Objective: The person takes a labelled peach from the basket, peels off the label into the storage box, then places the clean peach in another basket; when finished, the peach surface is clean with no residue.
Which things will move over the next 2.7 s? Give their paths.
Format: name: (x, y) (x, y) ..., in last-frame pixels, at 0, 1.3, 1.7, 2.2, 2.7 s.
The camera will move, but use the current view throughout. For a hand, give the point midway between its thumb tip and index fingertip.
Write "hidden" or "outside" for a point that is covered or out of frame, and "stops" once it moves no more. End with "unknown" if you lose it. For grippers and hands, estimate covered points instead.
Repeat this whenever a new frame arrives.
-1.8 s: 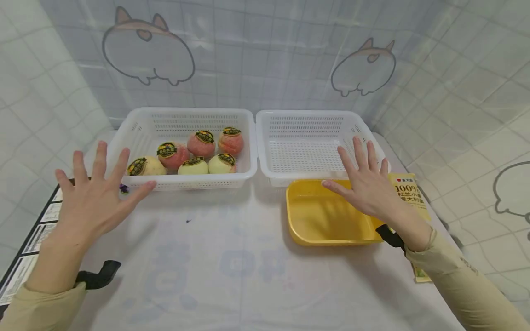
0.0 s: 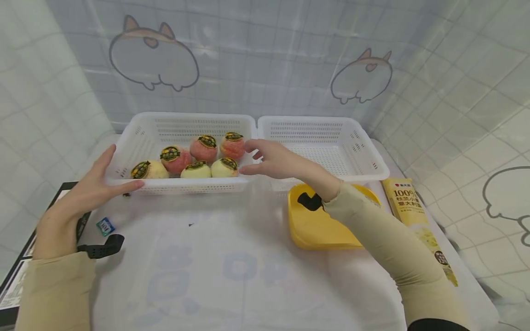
pale yellow peach with pink blush: (224, 169) (224, 169) (222, 170) (224, 169) (224, 155)
black and gold fruit label: (229, 163) (229, 163) (231, 167) (232, 161) (224, 145)
right hand: (233, 160) (212, 170) (213, 173) (210, 167) (210, 157)

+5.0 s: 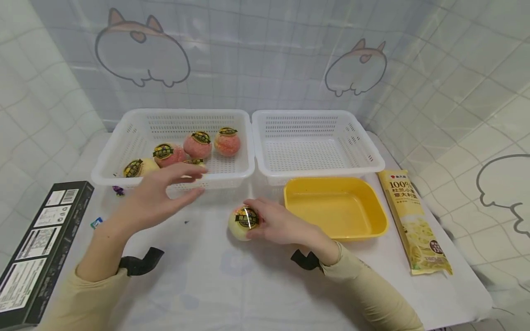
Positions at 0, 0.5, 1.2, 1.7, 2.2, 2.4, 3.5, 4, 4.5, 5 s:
black and gold fruit label: (247, 218) (248, 217) (252, 218) (253, 219) (252, 220) (253, 219) (265, 216) (272, 208) (297, 204) (305, 210)
left hand: (196, 184) (230, 221) (237, 220) stops
right hand: (237, 220) (239, 219) (246, 215) (248, 214) (247, 215) (247, 215) (258, 211) (268, 209) (292, 204) (301, 210)

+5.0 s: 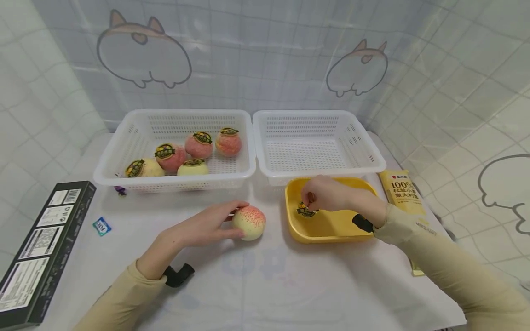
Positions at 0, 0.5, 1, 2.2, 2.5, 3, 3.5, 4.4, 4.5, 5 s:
left hand: (239, 222) (239, 222) (239, 222) (239, 222) (238, 222) (238, 222) (240, 226) (183, 188) (166, 178) (105, 163)
right hand: (302, 211) (303, 208) (300, 205) (307, 207) (305, 199) (269, 200) (249, 222) (244, 223) (244, 224) (239, 226)

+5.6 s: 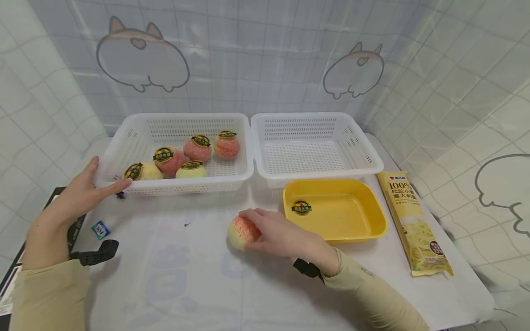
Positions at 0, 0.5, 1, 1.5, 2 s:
pale yellow peach with pink blush: (243, 234) (247, 226) (259, 207) (269, 156) (272, 134)
right hand: (233, 234) (237, 227) (248, 209) (260, 156) (261, 131)

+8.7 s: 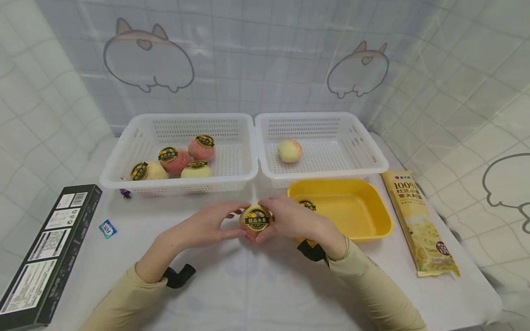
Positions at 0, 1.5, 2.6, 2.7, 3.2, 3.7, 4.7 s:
black and gold fruit label: (257, 220) (256, 213) (314, 199) (317, 202) (324, 208) stops
right hand: (250, 232) (253, 210) (311, 199) (314, 202) (322, 206) (322, 205) (326, 208)

